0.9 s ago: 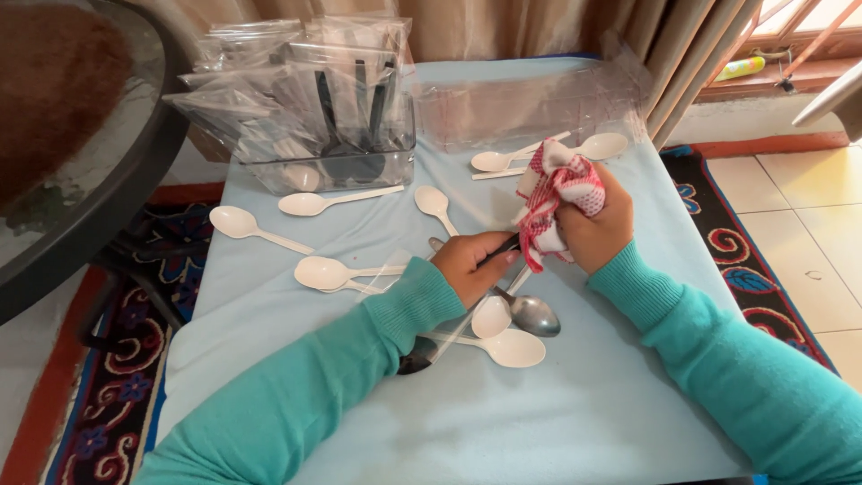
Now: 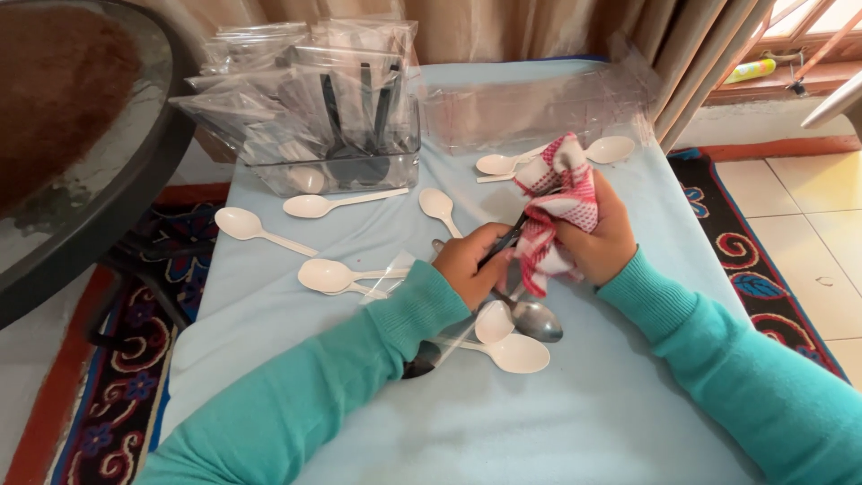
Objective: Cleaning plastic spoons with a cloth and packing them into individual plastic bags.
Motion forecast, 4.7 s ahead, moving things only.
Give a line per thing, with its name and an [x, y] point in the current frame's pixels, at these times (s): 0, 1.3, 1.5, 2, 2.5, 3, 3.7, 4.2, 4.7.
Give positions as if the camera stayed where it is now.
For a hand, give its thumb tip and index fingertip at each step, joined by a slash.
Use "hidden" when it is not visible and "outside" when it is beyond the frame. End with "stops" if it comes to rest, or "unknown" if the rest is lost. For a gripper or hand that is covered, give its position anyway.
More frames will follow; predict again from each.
pair of black plastic spoons: [512, 234] [514, 224] [506, 210] [513, 231] [501, 216] [506, 244] [525, 231] [519, 226] [508, 228]
red and white checkered cloth: [558, 209] [604, 163] [640, 182] [561, 206] [630, 160] [550, 211] [559, 233] [581, 192] [554, 212]
left hand: [508, 252]/[520, 237] [504, 244]/[517, 227] [493, 230]/[507, 208] [508, 246]/[520, 219] [491, 232]/[504, 215] [506, 256]/[519, 232] [511, 258]/[526, 221] [512, 249]/[522, 215] [511, 257]/[519, 222]
right hand: [546, 217]/[557, 173] [608, 170]/[609, 153] [618, 174]/[585, 165] [556, 215]/[554, 202] [616, 161]/[618, 144] [544, 218]/[547, 193] [550, 228]/[544, 212] [564, 202]/[561, 191] [523, 228]/[541, 198]

